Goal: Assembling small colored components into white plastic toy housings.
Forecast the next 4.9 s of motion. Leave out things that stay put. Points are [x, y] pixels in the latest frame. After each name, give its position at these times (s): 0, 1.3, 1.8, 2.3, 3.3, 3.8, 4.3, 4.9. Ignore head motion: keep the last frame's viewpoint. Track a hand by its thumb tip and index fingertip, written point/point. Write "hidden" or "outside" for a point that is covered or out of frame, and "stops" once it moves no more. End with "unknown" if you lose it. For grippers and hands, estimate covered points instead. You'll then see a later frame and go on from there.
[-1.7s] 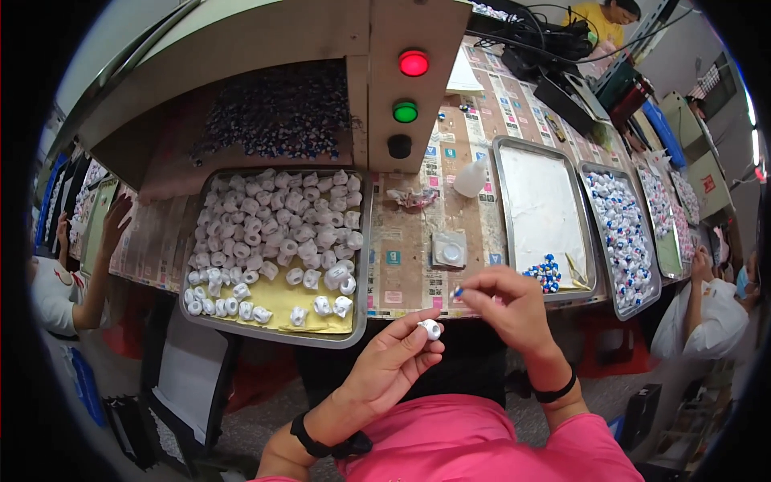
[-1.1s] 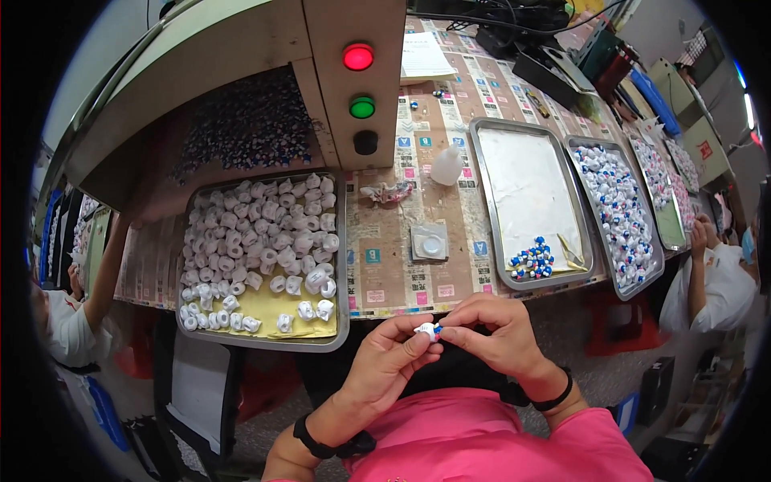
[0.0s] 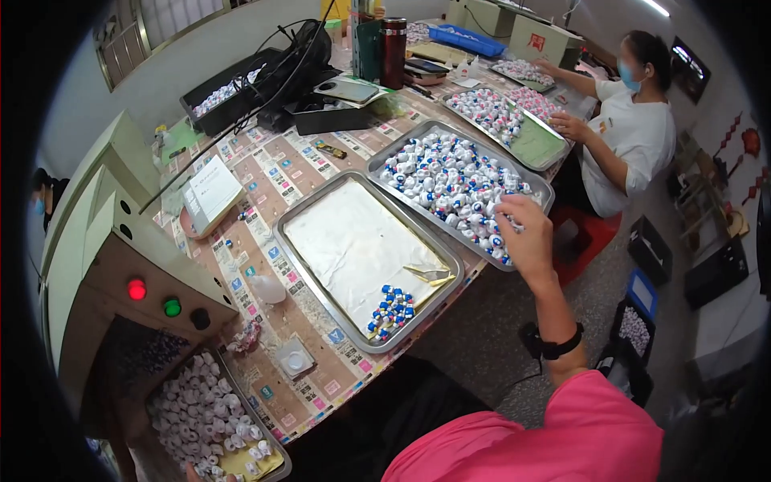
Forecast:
handful of white toy housings: hidden [200, 463] [310, 473] [358, 446] [346, 443] [334, 443] stops
small blue and pink component: hidden hidden hidden hidden [389, 274] [357, 347] [307, 355] [303, 352]
left hand: [229, 474]/[191, 464] [202, 454]/[192, 444] [290, 458]/[293, 431] [347, 437]/[350, 409] [337, 433]/[339, 415] [321, 435]/[324, 412] stops
right hand: [501, 219]/[500, 210] [369, 345]/[359, 339] [410, 299]/[404, 289] [389, 292]/[380, 283] [399, 273]/[393, 269] [366, 345]/[356, 338] [318, 355]/[309, 349] [312, 351]/[305, 347]

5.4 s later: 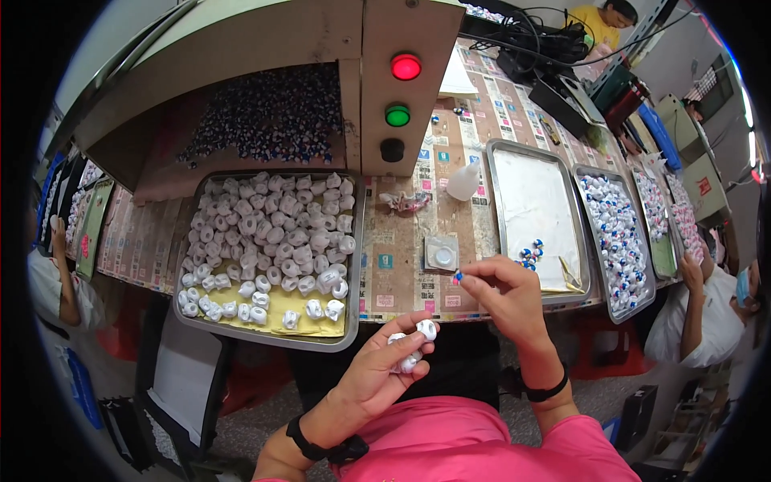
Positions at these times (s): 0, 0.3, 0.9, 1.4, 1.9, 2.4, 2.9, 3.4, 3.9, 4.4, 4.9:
handful of white toy housings: [412, 346] [411, 344] [422, 344] [425, 358] [428, 365] [399, 372] [403, 356] [404, 358] [404, 355] [407, 348] [413, 342]
small blue and pink component: [458, 277] [447, 325] [456, 338] [636, 278] hidden hidden hidden hidden hidden hidden hidden
small blue and pink component: hidden hidden hidden hidden hidden [533, 241] [527, 237] [447, 254] [448, 258] [452, 271] [437, 331]
left hand: [417, 337]/[426, 317] [421, 340]/[424, 317] [443, 351]/[443, 325] [430, 326]/[451, 322] [427, 335]/[448, 337] [401, 351]/[419, 338] [398, 333]/[416, 318] [406, 343]/[420, 321] [406, 342]/[415, 321] [404, 337]/[414, 320] [416, 341]/[422, 321]
right hand: [466, 282]/[465, 272] [457, 328]/[452, 315] [466, 342]/[463, 330] [632, 282]/[636, 278] [600, 276]/[603, 266] [539, 245]/[532, 239] [529, 245]/[524, 234] [458, 260]/[454, 250] [458, 265]/[456, 256] [463, 280]/[460, 268] [447, 336]/[440, 322]

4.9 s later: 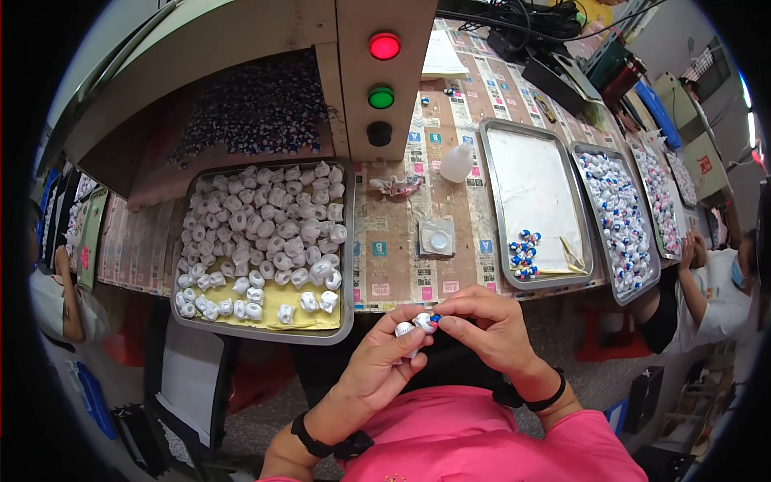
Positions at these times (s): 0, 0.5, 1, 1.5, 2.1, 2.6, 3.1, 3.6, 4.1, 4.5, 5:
handful of white toy housings: [411, 331] [409, 339] [405, 348] [418, 349] [402, 351] [401, 346] [404, 340] [406, 325] [409, 334] [408, 339] [392, 353]
small blue and pink component: [435, 319] [440, 334] [576, 242] hidden hidden hidden hidden hidden hidden hidden hidden
small blue and pink component: hidden hidden hidden hidden [525, 243] [448, 241] [443, 238] [437, 306] [431, 333] [477, 306] [628, 221]
left hand: [414, 331]/[420, 309] [427, 343]/[428, 322] [407, 326]/[423, 309] [409, 328]/[426, 318] [397, 328]/[417, 318] [388, 320]/[413, 309] [398, 328]/[413, 310] [404, 323]/[413, 300] [415, 336]/[421, 315] [417, 336]/[426, 308] [395, 332]/[408, 319]
right hand: [445, 324]/[438, 309] [448, 337]/[444, 325] [584, 251]/[585, 243] [595, 250]/[597, 242] [530, 250]/[525, 239] [457, 248]/[453, 236] [450, 243]/[447, 233] [448, 310]/[447, 295] [442, 336]/[440, 326] [496, 307]/[497, 298] [626, 223]/[628, 217]

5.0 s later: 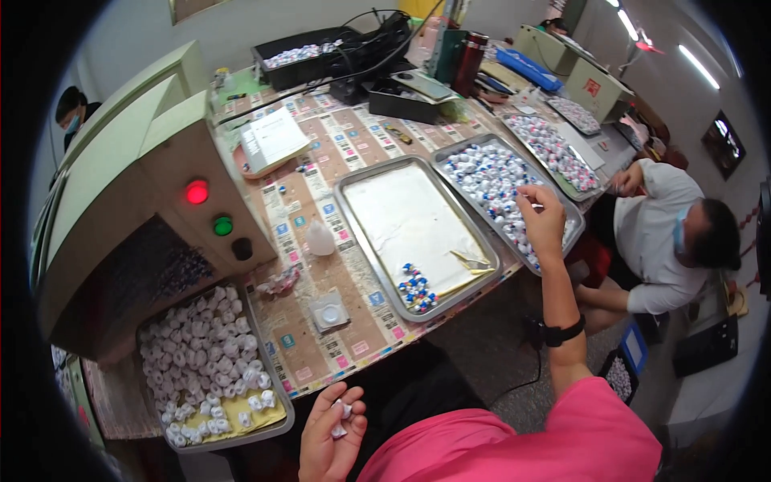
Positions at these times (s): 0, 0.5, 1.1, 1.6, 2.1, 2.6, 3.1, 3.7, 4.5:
translucent glue squeeze bottle: [319, 237] [319, 237] [359, 278] [367, 292] [355, 299] [357, 294] [346, 266] [320, 242] [320, 242]
handful of white toy housings: [341, 418] [348, 428] [342, 435] [352, 438] [353, 438] [354, 438] [352, 437] [357, 434] [360, 406]
left hand: [333, 400]/[342, 385] [336, 412]/[347, 406] [329, 418]/[339, 412] [338, 422]/[348, 416] [340, 422]/[349, 416] [342, 422]/[351, 417] [342, 422]/[350, 418] [345, 421]/[353, 414] [347, 398]/[359, 385]
right hand: [520, 200]/[520, 193] [339, 249]/[335, 214] [372, 291]/[349, 258] [391, 292]/[370, 281] [379, 287]/[361, 286] [381, 287]/[359, 279] [357, 274]/[341, 253] [402, 253]/[395, 247] [420, 263]/[415, 256]

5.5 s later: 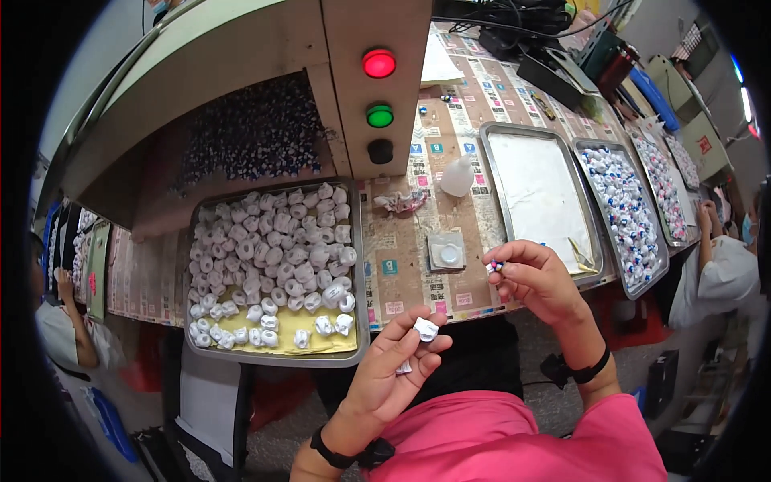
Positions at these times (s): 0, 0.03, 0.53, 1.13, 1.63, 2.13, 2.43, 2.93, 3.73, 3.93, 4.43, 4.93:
handful of white toy housings: [418, 341] [418, 342] [432, 353] [434, 358] [432, 355] [427, 341] [431, 346] [444, 352] [460, 370] [469, 367] [450, 361] [443, 336]
small blue and pink component: [494, 266] [493, 266] [465, 257] [455, 254] [458, 262] [449, 333] [444, 343] [460, 351] [643, 245] hidden hidden hidden
small blue and pink component: hidden hidden hidden hidden hidden hidden hidden hidden hidden hidden [540, 249] [493, 281]
left hand: [408, 332]/[422, 309] [410, 333]/[423, 310] [421, 348]/[426, 340] [422, 354]/[437, 340] [420, 353]/[432, 334] [417, 344]/[424, 325] [425, 351]/[430, 330] [446, 356]/[447, 338] [457, 360]/[470, 350] [466, 369]/[474, 350] [440, 359]/[452, 343] [427, 339]/[438, 321]
right hand: [506, 268]/[493, 259] [505, 267]/[492, 257] [472, 264]/[467, 252] [467, 257]/[461, 250] [472, 265]/[466, 255] [464, 332]/[458, 320] [457, 345]/[452, 333] [471, 352]/[469, 345] [642, 249]/[645, 241] [607, 256]/[607, 247] [541, 256]/[537, 246] [502, 288]/[494, 274]

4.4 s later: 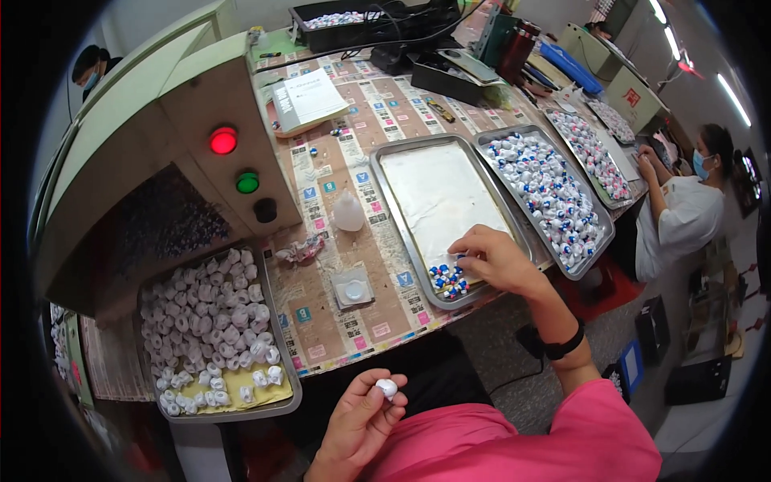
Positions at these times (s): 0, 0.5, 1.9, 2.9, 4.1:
handful of white toy housings: [385, 388] [367, 368] [362, 366] [424, 329] hidden
small blue and pink component: [459, 257] [406, 304] [374, 352] [434, 320] hidden
left hand: [374, 389]/[383, 371] [352, 373]/[360, 354] [356, 375]/[356, 354] [385, 392]/[373, 352] [211, 365]/[196, 358]
right hand: [462, 263]/[455, 255] [417, 309]/[404, 298] [387, 346]/[375, 335] [445, 320]/[438, 309] [575, 213]/[573, 202]

